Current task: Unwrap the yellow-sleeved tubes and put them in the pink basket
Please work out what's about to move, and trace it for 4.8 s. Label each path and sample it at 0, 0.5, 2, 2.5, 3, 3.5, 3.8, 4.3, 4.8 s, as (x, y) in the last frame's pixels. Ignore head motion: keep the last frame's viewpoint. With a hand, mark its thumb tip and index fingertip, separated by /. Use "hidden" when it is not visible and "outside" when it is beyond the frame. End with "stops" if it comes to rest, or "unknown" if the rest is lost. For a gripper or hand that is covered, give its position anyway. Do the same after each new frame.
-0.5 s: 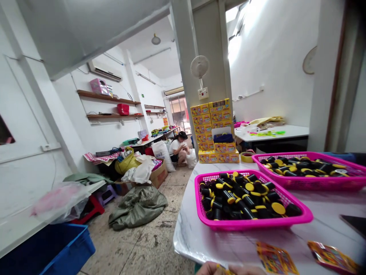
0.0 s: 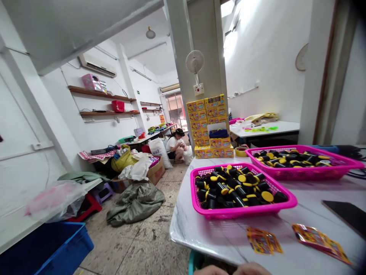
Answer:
black tube with yellow cap: hidden outside outside outside outside outside (230, 267) hidden hidden
yellow printed sleeve: hidden outside outside outside outside outside (228, 266) hidden hidden
yellow printed sleeve: (263, 241) (263, 241) (263, 241) (263, 241) (263, 241) (263, 241) (259, 235) (242, 249) outside

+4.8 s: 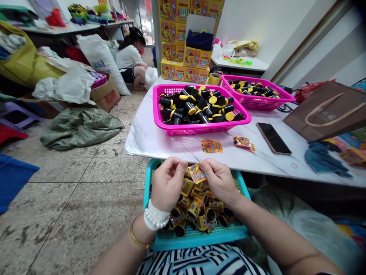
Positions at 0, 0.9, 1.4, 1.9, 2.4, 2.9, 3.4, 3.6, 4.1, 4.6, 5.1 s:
black tube with yellow cap: hidden hidden (201, 109) (201, 109) (198, 164) (195, 170) (192, 180) (193, 179) (196, 187) (201, 184) (204, 182)
yellow printed sleeve: (197, 173) (178, 169) (178, 168) (178, 168) (184, 168) (185, 171) (184, 180) (185, 179) (192, 187) (199, 184) (202, 181)
left hand: (188, 164)/(188, 173) (179, 171)/(179, 175) (174, 166)/(170, 176) (176, 166)/(173, 169) (182, 166)/(180, 170) (182, 166)/(183, 172) (191, 183)/(188, 177) (193, 182)/(192, 181) (204, 193)/(206, 181) (205, 187)/(205, 179) (205, 191)/(202, 174)
right hand: (200, 162)/(207, 178) (193, 143)/(198, 153) (202, 123)/(200, 119) (198, 115)/(193, 106) (198, 170)/(189, 157) (196, 174)/(186, 164) (194, 188)/(191, 171) (196, 188)/(193, 171) (206, 193)/(199, 180) (207, 193)/(207, 182) (209, 192)/(207, 173)

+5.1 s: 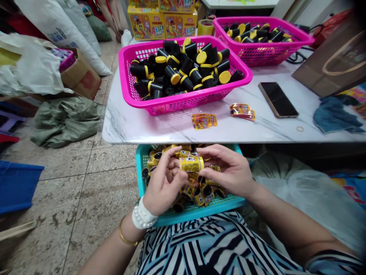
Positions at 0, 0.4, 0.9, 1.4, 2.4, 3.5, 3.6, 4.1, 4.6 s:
black tube with yellow cap: (192, 164) (186, 170) (183, 171) (184, 174) hidden hidden hidden hidden hidden
yellow printed sleeve: (190, 164) (185, 169) (182, 169) (183, 173) hidden hidden hidden hidden hidden
yellow printed sleeve: (202, 121) (202, 121) (202, 121) (202, 121) (200, 121) (196, 146) (196, 148) (187, 151) (174, 153)
left hand: (194, 175)/(190, 156) (181, 153)/(183, 172) (184, 164)/(183, 171) (183, 161)/(183, 174) (192, 169)/(185, 158) (174, 144)/(177, 150) (177, 155)/(182, 158) (183, 159)/(183, 158) (165, 148)/(170, 152)
right hand: (199, 174)/(195, 155) (188, 176)/(185, 165) (190, 176)/(185, 172) (189, 180)/(184, 178) (201, 133)/(198, 127) (193, 137)/(201, 152) (195, 139)/(202, 154) (188, 153)/(189, 160) (195, 79)/(206, 81)

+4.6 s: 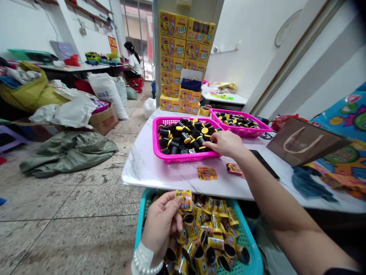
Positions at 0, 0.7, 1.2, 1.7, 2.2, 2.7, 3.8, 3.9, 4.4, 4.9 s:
black tube with yellow cap: hidden (217, 143) (202, 189) (200, 190) (202, 191) (201, 191) (199, 197) (201, 195) (208, 194) (202, 199)
yellow printed sleeve: (184, 200) (180, 189) (189, 192) (186, 193) (188, 191) (188, 192) (186, 197) (187, 194) (189, 197) (190, 199)
left hand: (183, 194)/(183, 199) (180, 189)/(178, 190) (187, 190)/(186, 191) (186, 190)/(184, 194) (186, 190)/(184, 193) (188, 192)/(185, 195) (184, 192)/(183, 199) (184, 193)/(185, 198) (187, 194)/(184, 195) (190, 196)/(188, 198)
right hand: (204, 144)/(212, 146) (214, 149)/(213, 140) (203, 195)/(203, 183) (201, 193)/(202, 184) (202, 195)/(204, 186) (200, 193)/(203, 188) (199, 203)/(202, 192) (199, 204)/(203, 192) (206, 200)/(210, 189) (202, 206)/(204, 196)

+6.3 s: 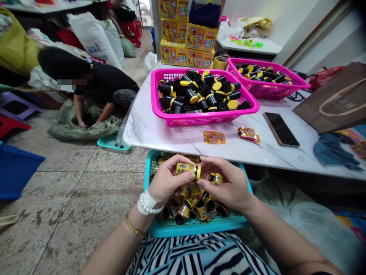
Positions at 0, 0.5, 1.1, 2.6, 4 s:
black tube with yellow cap: (190, 171) (196, 193) (203, 251) (200, 242) (191, 223)
yellow printed sleeve: (186, 170) (193, 193) (200, 251) (198, 239) (188, 222)
left hand: (197, 174)/(193, 166) (200, 192)/(200, 187) (204, 251)/(199, 235) (198, 240)/(198, 233) (199, 231)/(194, 214)
right hand: (201, 180)/(198, 162) (207, 204)/(204, 197) (215, 272)/(216, 260) (207, 259)/(206, 243) (202, 232)/(200, 219)

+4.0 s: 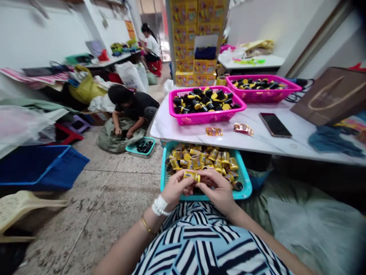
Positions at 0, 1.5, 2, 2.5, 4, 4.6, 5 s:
black tube with yellow cap: (192, 176) (193, 179) (194, 189) (193, 182) (195, 178) (201, 189) (198, 181)
yellow printed sleeve: (190, 176) (192, 179) (193, 189) (192, 182) (193, 177) (195, 180) (197, 181)
left hand: (196, 176)/(195, 174) (195, 183)/(196, 174) (199, 179)/(195, 196) (196, 189)/(195, 177) (198, 180)/(196, 178) (198, 194)/(207, 184) (195, 180)/(197, 176)
right hand: (200, 183)/(199, 174) (199, 186)/(198, 176) (201, 194)/(196, 180) (200, 183)/(200, 177) (200, 187)/(201, 178) (199, 191)/(198, 193) (199, 191)/(199, 175)

